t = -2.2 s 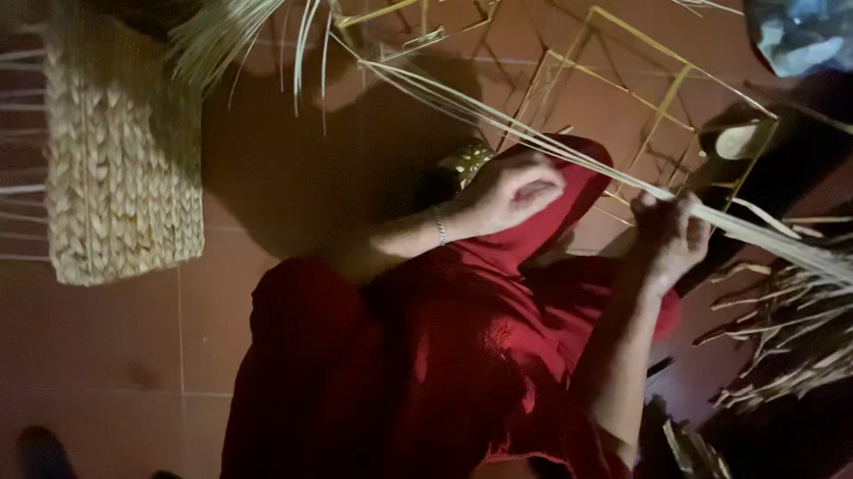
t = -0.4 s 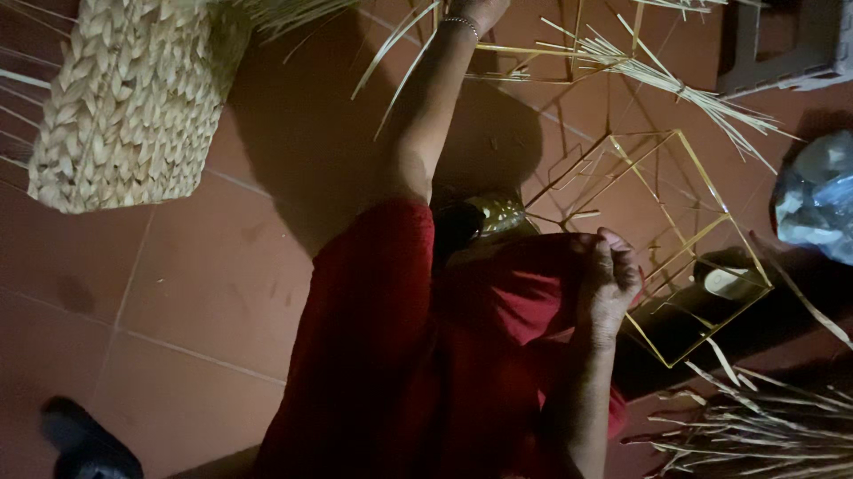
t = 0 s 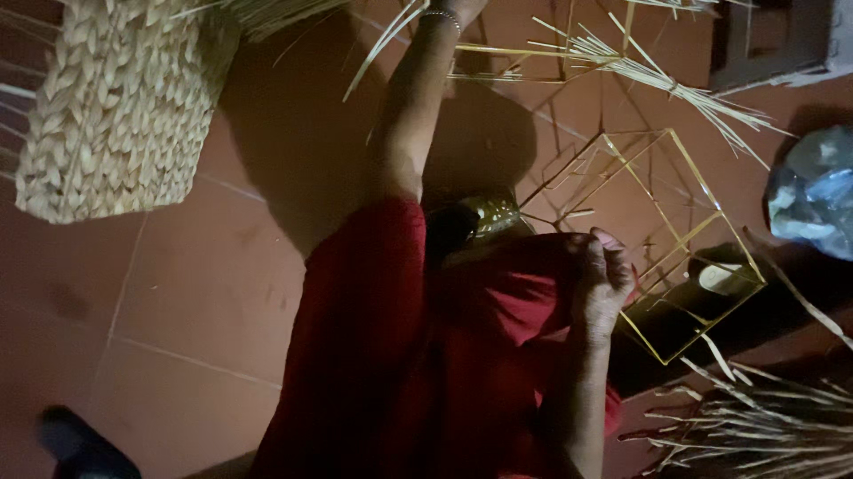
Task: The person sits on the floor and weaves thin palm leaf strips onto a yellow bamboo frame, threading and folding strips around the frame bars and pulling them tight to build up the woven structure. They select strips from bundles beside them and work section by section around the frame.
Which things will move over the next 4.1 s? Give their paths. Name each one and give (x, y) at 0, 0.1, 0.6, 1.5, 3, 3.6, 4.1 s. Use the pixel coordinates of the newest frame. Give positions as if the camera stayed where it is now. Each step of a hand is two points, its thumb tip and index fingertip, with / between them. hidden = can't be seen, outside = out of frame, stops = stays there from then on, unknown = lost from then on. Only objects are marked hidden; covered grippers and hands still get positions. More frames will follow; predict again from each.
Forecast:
small bunch of loose pale strips: hidden hidden outside (618, 289) (572, 380) (590, 352) (583, 313)
right hand: (595, 244)/(596, 233) (596, 245)/(595, 235) (585, 252)/(582, 244) (643, 322)/(646, 305) (541, 420)/(562, 419) (533, 398)/(537, 396) outside

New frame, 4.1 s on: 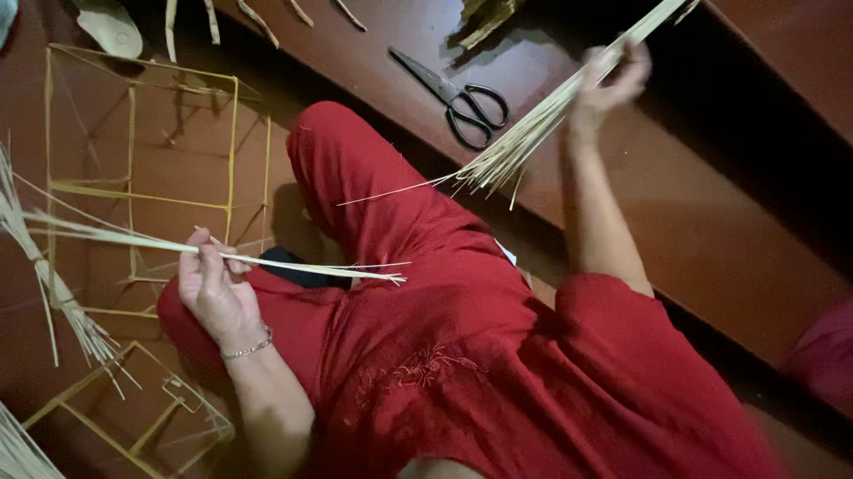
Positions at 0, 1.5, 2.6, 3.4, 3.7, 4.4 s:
slim tied bundle of pale strips: (606, 64) (205, 103) outside (175, 122) (198, 131) (163, 212)
small bunch of loose pale strips: (213, 251) (183, 134) outside (120, 176) (152, 184) (110, 283)
left hand: (204, 248)/(205, 234) (132, 100)/(16, 69) (75, 62)/(20, 30) (69, 184)/(43, 178) (86, 202)/(69, 193) (74, 291)/(57, 275)
right hand: (590, 47)/(624, 31) (151, 40)/(127, 18) (158, 49)/(133, 42) (346, 97)/(336, 96) (341, 102)/(324, 109) (310, 163)/(296, 157)

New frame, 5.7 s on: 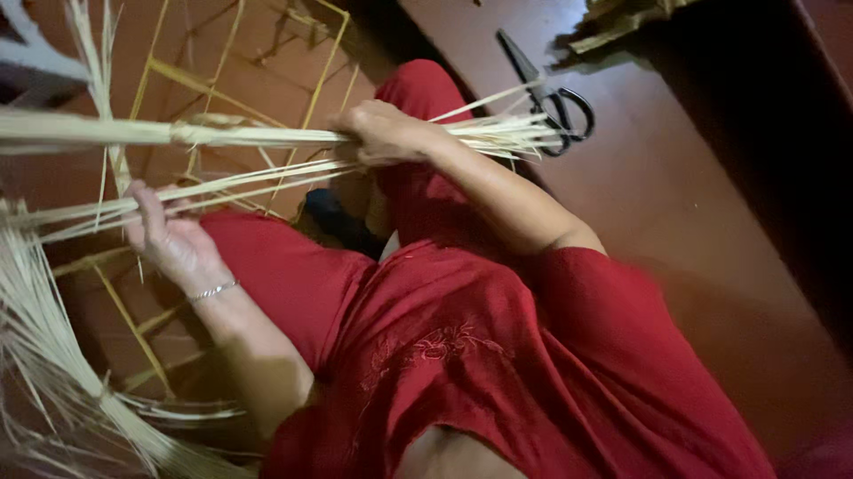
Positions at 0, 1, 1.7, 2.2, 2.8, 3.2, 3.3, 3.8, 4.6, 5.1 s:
slim tied bundle of pale strips: (187, 133) (216, 42) outside outside (169, 38) (241, 44) (256, 51) (289, 118) (369, 106) (379, 100)
small bunch of loose pale strips: (180, 196) (185, 140) (104, 386) (145, 403) hidden hidden hidden hidden hidden hidden
left hand: (141, 191)/(137, 182) (181, 133)/(200, 124) (90, 417)/(97, 397) (135, 430)/(138, 407) (131, 396)/(136, 381) (119, 314)/(115, 309) (132, 261)/(127, 252) (197, 123)/(204, 109) (112, 164)/(74, 149) (36, 143)/(46, 134)
right hand: (336, 156)/(332, 139) (369, 81)/(359, 75) outside (351, 31)/(359, 26) (308, 84)/(316, 74) (363, 68)/(379, 82) (382, 72)/(382, 75) (424, 125)/(428, 91) (383, 111)/(376, 106) (393, 116)/(386, 89)

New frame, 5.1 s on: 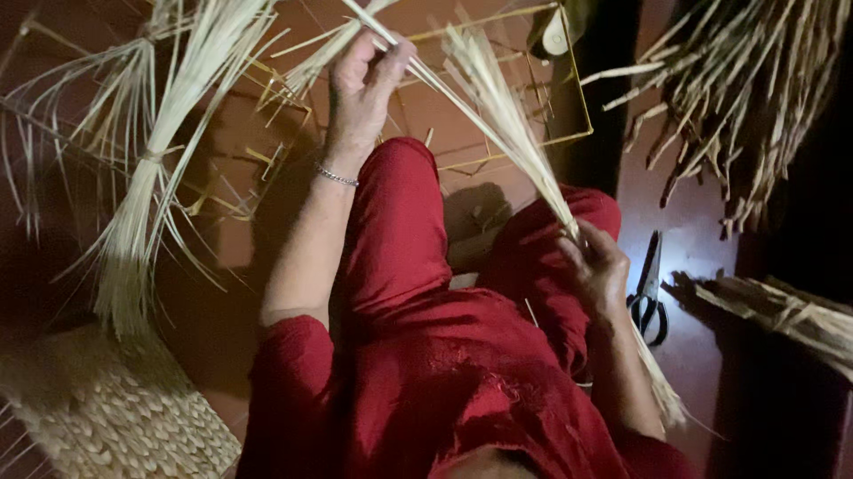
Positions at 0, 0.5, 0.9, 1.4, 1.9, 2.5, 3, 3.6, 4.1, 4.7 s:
slim tied bundle of pale strips: (569, 226) (585, 223) (621, 244) (718, 280) (703, 275) stops
small bunch of loose pale strips: (413, 64) (392, 87) (353, 82) (339, 82) (346, 89) (439, 89) (428, 111) (435, 126) (440, 140) (398, 133)
left hand: (402, 49)/(407, 49) (357, 60)/(363, 64) (226, 23)/(235, 18) (141, 49)/(144, 50) (136, 33)/(147, 28) (377, 104)/(363, 75) (422, 100)/(428, 103) (459, 141)/(459, 136) (469, 167)/(472, 162) (432, 157)/(433, 152)
right hand: (561, 241)/(571, 221) (584, 231)/(578, 235) (632, 246)/(618, 251) (715, 281)/(701, 288) (536, 228)/(617, 170) (531, 194)/(524, 188) (524, 204)/(516, 208) (511, 211)/(507, 200) (540, 192)/(505, 193) (482, 202)/(466, 201)

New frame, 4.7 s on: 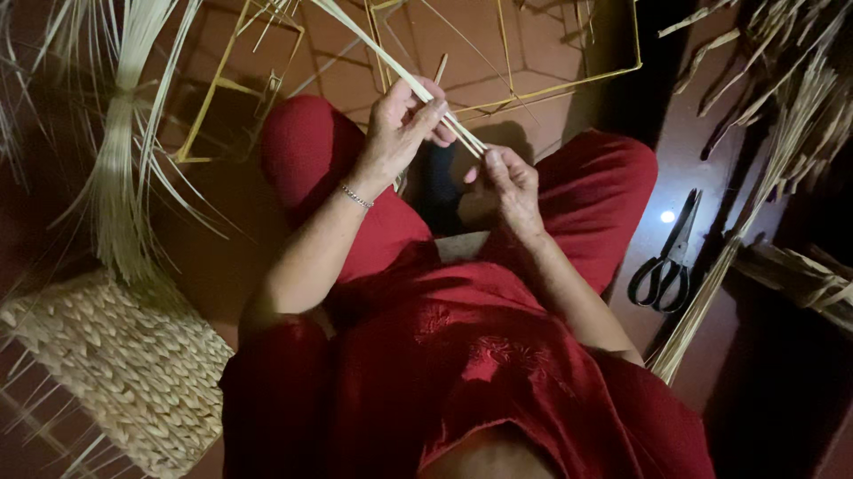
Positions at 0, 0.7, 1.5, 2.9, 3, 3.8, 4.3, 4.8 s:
small bunch of loose pale strips: (397, 69) (282, 48) (435, 93) (469, 93) (472, 93) (454, 22) outside outside
left hand: (437, 102)/(438, 94) (363, 90)/(362, 79) (448, 102)/(456, 95) (501, 130)/(493, 110) (500, 131)/(494, 109) (488, 57)/(495, 52) outside outside
right hand: (493, 154)/(476, 151) (483, 45)/(480, 37) (464, 133)/(466, 129) (574, 127)/(528, 123) (575, 127)/(529, 122) (506, 149)/(498, 147) (464, 153)/(464, 159) (453, 151)/(455, 157)

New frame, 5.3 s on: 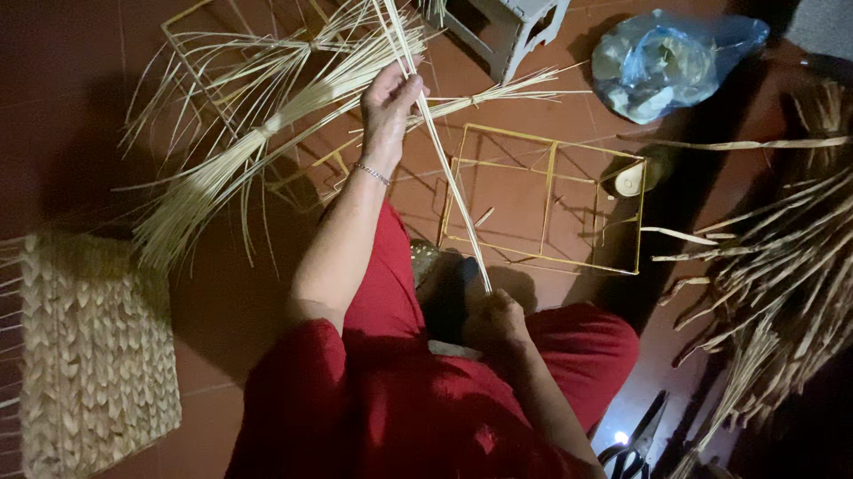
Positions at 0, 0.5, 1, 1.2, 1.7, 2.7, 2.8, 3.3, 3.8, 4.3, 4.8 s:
yellow box-shaped frame: (546, 197) (546, 197) (546, 197) (546, 197) (546, 197) (540, 218) (542, 213) (569, 176) (574, 194) (539, 214) (492, 222)
small bunch of loose pale strips: (431, 126) (417, 147) (481, 216) (475, 216) (475, 227) (443, 197) (450, 194) (468, 145) (417, 164) (356, 202) (321, 219)
left hand: (421, 76)/(418, 51) (380, 67)/(386, 68) (396, 118)/(386, 103) (422, 156)/(424, 153) (484, 239)/(486, 248) (450, 216)/(452, 225) (454, 216)/(456, 223) (473, 169)/(474, 173) (425, 177)/(436, 183) (366, 212)/(374, 220) (327, 208)/(326, 218)
right hand: (485, 282)/(479, 292) (486, 287)/(483, 287) (482, 297)/(478, 304) (476, 307)/(474, 312) (461, 330)/(454, 327) (622, 254)/(661, 253) (620, 254)/(659, 253) (613, 256)/(625, 254) (636, 295)/(633, 283) (615, 349)/(605, 339) (570, 372)/(571, 366)

